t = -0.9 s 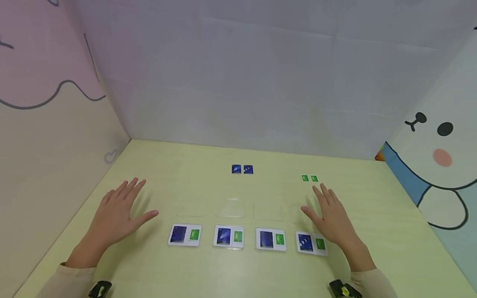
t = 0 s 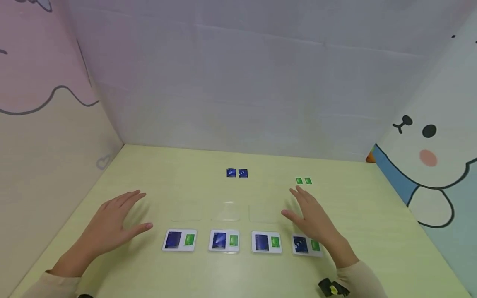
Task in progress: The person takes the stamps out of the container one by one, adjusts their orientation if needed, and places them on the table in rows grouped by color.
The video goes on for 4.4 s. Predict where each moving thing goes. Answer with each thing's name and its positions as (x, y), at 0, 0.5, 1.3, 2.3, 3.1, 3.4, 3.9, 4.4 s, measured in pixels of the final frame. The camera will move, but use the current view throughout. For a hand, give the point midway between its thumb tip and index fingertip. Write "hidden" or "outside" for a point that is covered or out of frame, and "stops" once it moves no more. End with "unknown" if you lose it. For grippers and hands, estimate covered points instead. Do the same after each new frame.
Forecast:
left hand: (147, 210) (153, 218) (161, 229) (169, 240) stops
right hand: (286, 200) (274, 205) (257, 212) (239, 219) (220, 227) (212, 230) (205, 233) (200, 234)

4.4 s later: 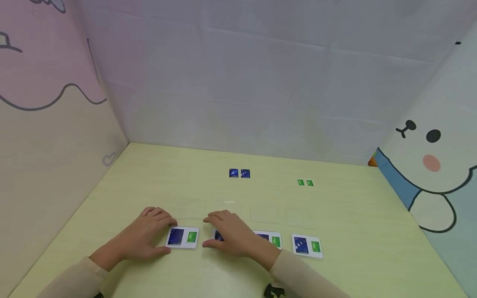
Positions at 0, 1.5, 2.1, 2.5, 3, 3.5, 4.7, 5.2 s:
right hand: (202, 232) (181, 236) (177, 236) stops

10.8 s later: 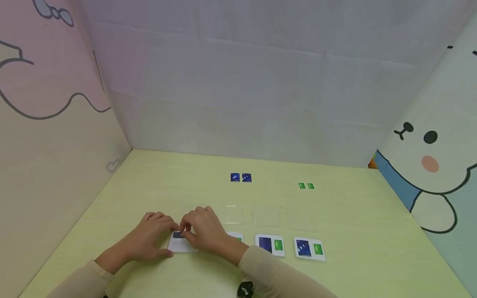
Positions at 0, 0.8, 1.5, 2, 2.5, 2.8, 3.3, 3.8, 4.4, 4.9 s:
dark blue stamp: (180, 235) (182, 235) (182, 237) (184, 234) (182, 235) (182, 237) (183, 235) (187, 230) (193, 223) (200, 211)
right hand: (181, 232) (183, 233) (184, 234) (187, 231) (185, 231) (185, 233) (185, 231) (189, 227) (195, 220) (201, 207)

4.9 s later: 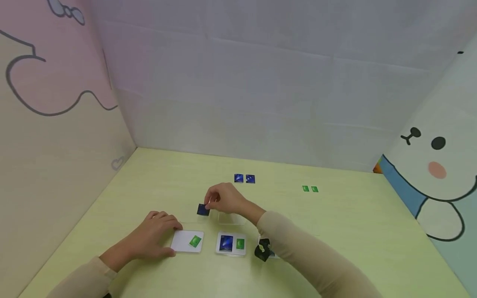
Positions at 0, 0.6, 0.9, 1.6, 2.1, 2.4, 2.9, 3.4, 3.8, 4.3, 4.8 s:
dark blue stamp: (203, 210) (211, 197) (212, 194) (212, 188) (218, 186) (221, 185) (226, 183) stops
right hand: (204, 206) (212, 194) (213, 191) (213, 185) (218, 183) (221, 182) (226, 180) (229, 178) stops

